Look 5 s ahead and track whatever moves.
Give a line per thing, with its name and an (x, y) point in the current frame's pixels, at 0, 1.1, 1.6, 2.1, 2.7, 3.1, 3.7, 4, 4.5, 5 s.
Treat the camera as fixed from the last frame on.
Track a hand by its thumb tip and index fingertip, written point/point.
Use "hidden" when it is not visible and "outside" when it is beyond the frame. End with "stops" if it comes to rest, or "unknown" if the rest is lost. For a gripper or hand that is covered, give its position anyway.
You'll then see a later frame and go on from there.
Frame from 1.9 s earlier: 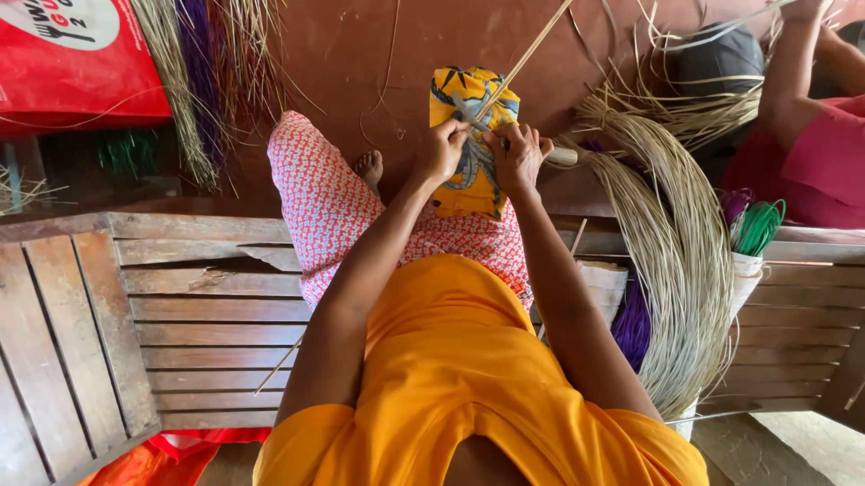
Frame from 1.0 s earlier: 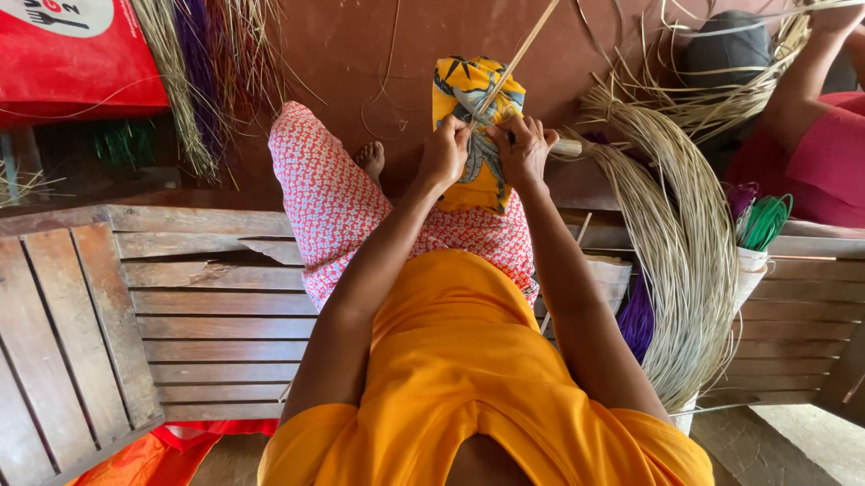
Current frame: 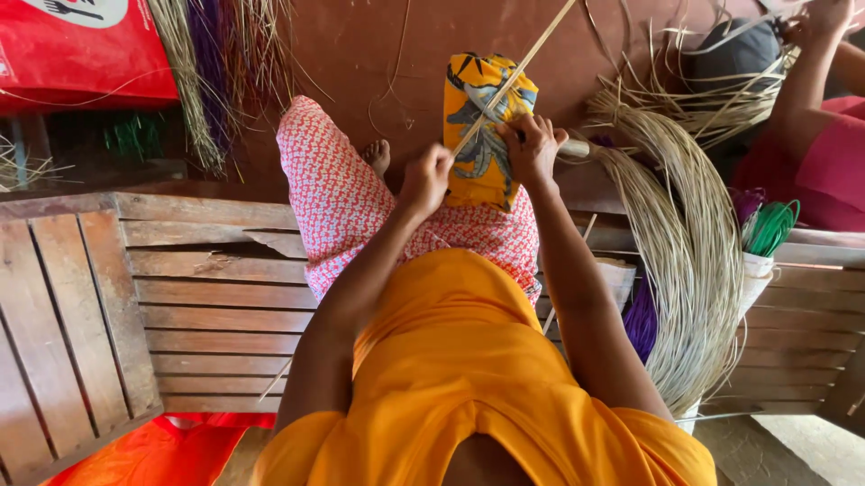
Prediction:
long thin bamboo strip: (458, 149) (428, 187) (482, 110) (427, 182) (346, 277) (273, 295) (342, 142) (432, 128) (385, 169) (476, 94)
curved knife with wooden handle: (524, 134) (528, 131) (520, 129) (526, 127) (532, 122) (536, 118) (543, 55) (484, 103) (549, 65) (511, 115)
left hand: (449, 158)/(449, 159) (421, 195)/(419, 194) (473, 121)/(476, 120) (418, 192)/(426, 187) (331, 292)/(340, 284) (217, 363)/(227, 348) (337, 155)/(345, 155) (423, 135)/(430, 140) (370, 191)/(365, 212) (459, 112)/(460, 111)
right hand: (493, 125)/(512, 128) (501, 120)/(518, 124) (489, 123)/(505, 124) (500, 114)/(518, 122) (506, 108)/(522, 116) (519, 99)/(529, 114) (487, 29)/(521, 55) (462, 70)/(464, 79) (515, 41)/(527, 24) (477, 112)/(492, 110)

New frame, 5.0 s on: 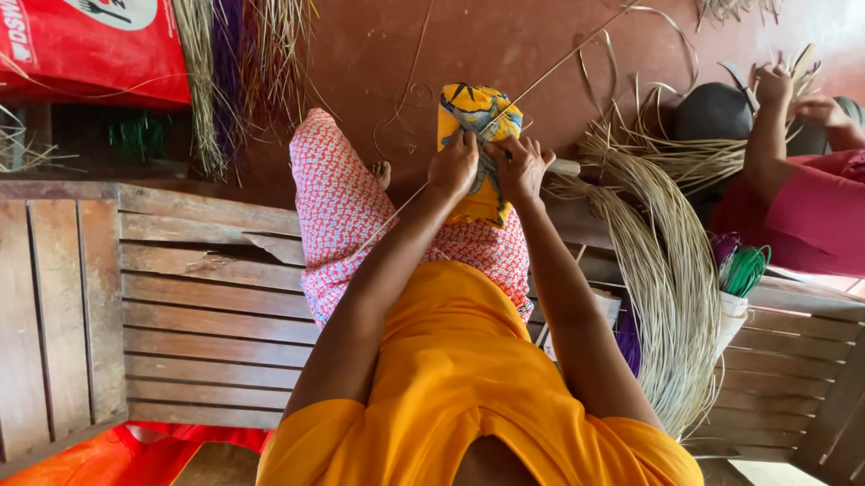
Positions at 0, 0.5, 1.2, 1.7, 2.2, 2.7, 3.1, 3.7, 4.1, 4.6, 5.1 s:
long thin bamboo strip: (484, 130) (468, 153) (421, 198) (461, 159) (464, 157) (397, 228) (372, 258) (426, 194) (395, 235) (340, 292) (373, 240)
curved knife with wooden handle: (515, 151) (515, 155) (515, 154) (513, 154) (516, 156) (517, 157) (518, 156) (515, 156) (520, 158) (519, 156) (575, 97)
left hand: (467, 145)/(468, 144) (443, 178)/(447, 171) (374, 248)/(375, 245) (449, 178)/(449, 168) (449, 178)/(452, 167) (376, 251)/(386, 236) (349, 289)/(354, 278) (462, 166)/(468, 153) (416, 219)/(424, 206) (369, 269)/(375, 264) (369, 242)/(371, 251)
right hand: (484, 145)/(497, 146) (493, 141)/(505, 145) (490, 139)/(503, 143) (488, 142)/(501, 145) (491, 143)/(504, 145) (493, 140)/(506, 147) (496, 145)/(507, 148) (490, 145)/(503, 148) (498, 143)/(511, 147) (497, 141)/(509, 147) (558, 92)/(558, 99)

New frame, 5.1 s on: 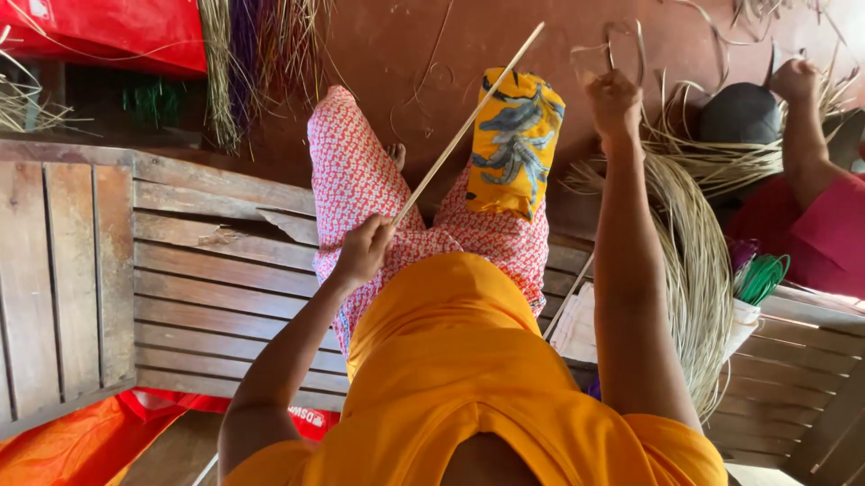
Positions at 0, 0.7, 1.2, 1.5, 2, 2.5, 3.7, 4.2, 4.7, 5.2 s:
long thin bamboo strip: (395, 224) (439, 197) (404, 239) (369, 271) (385, 245) (425, 207) (428, 164) (387, 187) (381, 181) (404, 180)
curved knife with wooden handle: (612, 89) (540, 144) (541, 143) (542, 141) (558, 144) (539, 145) (507, 104) (573, 72) (618, 54) (501, 132)
left hand: (391, 226)/(392, 236) (479, 157)/(480, 158) (432, 211)/(433, 214) (390, 256)/(394, 258) (402, 224)/(407, 226) (453, 180)/(458, 181) (425, 172)/(429, 174) (363, 212)/(365, 215) (358, 210)/(356, 212) (396, 185)/(396, 183)
right hand: (595, 82)/(595, 90) (516, 133)/(528, 137) (521, 129)/(531, 134) (524, 125)/(535, 133) (543, 120)/(549, 131) (516, 133)/(531, 139) (478, 90)/(481, 102) (564, 32)/(558, 45) outside (459, 126)/(458, 121)

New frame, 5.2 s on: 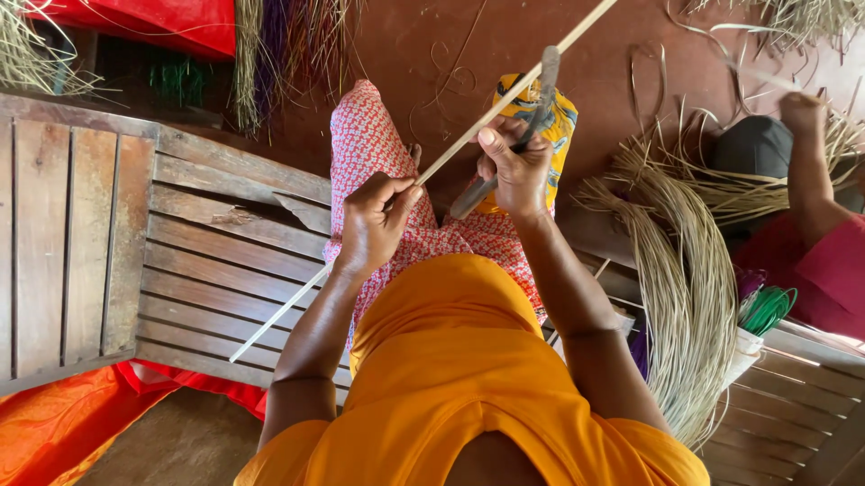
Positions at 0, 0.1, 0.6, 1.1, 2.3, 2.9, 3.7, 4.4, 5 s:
long thin bamboo strip: (424, 178) (428, 179) (429, 178) (427, 174) (405, 187) (511, 135) (491, 136) (486, 153) (442, 201)
curved knife with wooden handle: (524, 140) (528, 143) (526, 142) (515, 143) (610, 90) (545, 146) (527, 147) (535, 150) (541, 153)
left hand: (416, 182)/(417, 180) (421, 187)/(421, 183) (421, 186)/(423, 179) (417, 185)/(418, 178) (400, 196)/(397, 201) (507, 138)/(503, 141) (484, 147)/(481, 149) (478, 163)/(474, 166) (429, 213)/(428, 216)
right hand: (483, 131)/(482, 126) (487, 132)/(485, 126) (479, 140)/(482, 126) (473, 139)/(473, 134) (596, 73)/(602, 85) (531, 140)/(539, 136) (511, 137)/(520, 138) (516, 141)/(526, 143) (521, 139)/(532, 144)

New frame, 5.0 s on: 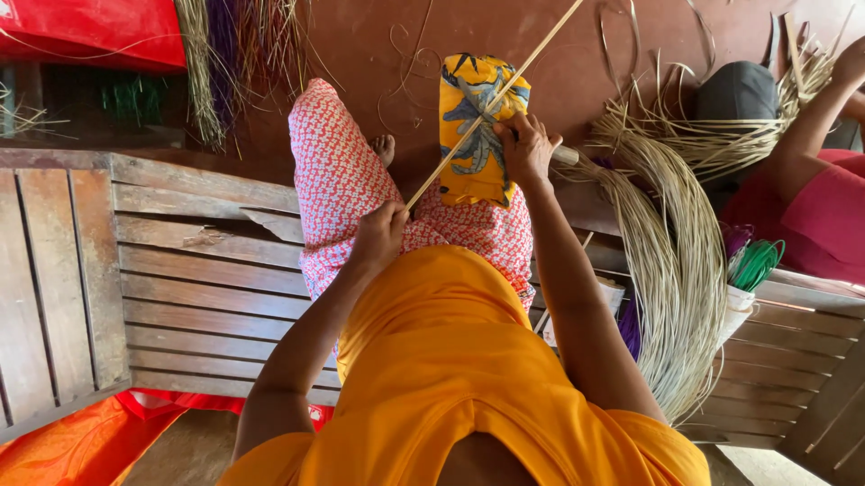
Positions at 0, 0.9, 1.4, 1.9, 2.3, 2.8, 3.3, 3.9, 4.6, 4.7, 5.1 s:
long thin bamboo strip: (418, 197) (477, 125) (466, 144) (411, 212) (375, 256) (398, 222) (402, 216) (338, 279) (435, 168) (441, 170) (396, 217)
curved knife with wooden handle: (514, 135) (513, 136) (515, 136) (525, 133) (526, 136) (520, 133) (525, 135) (535, 128) (522, 133) (519, 133) (526, 136)
left hand: (406, 212)/(406, 214) (480, 126)/(479, 131) (465, 152)/(466, 148) (404, 221)/(408, 217) (357, 277)/(365, 276) (457, 153)/(457, 160) (447, 174)/(446, 175) (368, 257)/(373, 258) (469, 134)/(465, 133) (476, 129)/(477, 122) (452, 158)/(459, 149)
right hand: (491, 123)/(503, 126) (493, 125)/(508, 129) (493, 130)/(508, 132) (504, 124)/(517, 127) (504, 123)/(516, 127) (505, 127)/(517, 128) (509, 129)/(517, 126) (515, 115)/(526, 121) (500, 126)/(513, 125) (498, 127)/(512, 129) (505, 124)/(516, 129)

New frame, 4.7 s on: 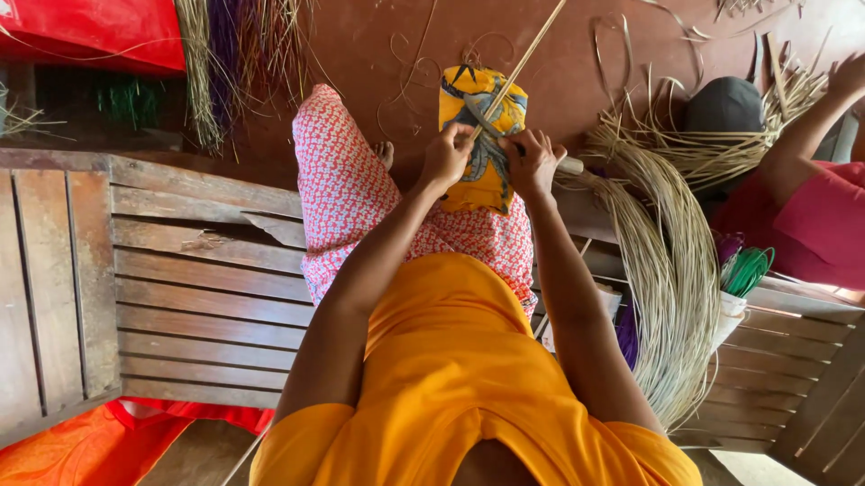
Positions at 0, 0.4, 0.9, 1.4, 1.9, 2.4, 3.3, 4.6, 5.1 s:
long thin bamboo strip: (439, 180) (395, 225) (324, 280) (332, 279) (345, 277) (333, 251) (318, 279) (364, 254) (342, 276)
curved knife with wooden handle: (516, 144) (524, 148) (533, 142) (547, 115) (546, 108) (516, 140) (521, 145) stops
left hand: (474, 140)/(475, 134) (451, 169)/(457, 160) (389, 228)/(397, 218) (365, 252)/(376, 250) (415, 213)/(424, 206) (466, 143)/(474, 131) (424, 194)/(439, 177) (469, 150)/(467, 148) (437, 183)/(437, 180)
right hand: (496, 138)/(510, 141) (504, 136)/(514, 141) (518, 133)/(527, 140) (515, 110)/(512, 94) (510, 96)/(517, 92) (503, 130)/(515, 132) (505, 134)/(517, 141) stops

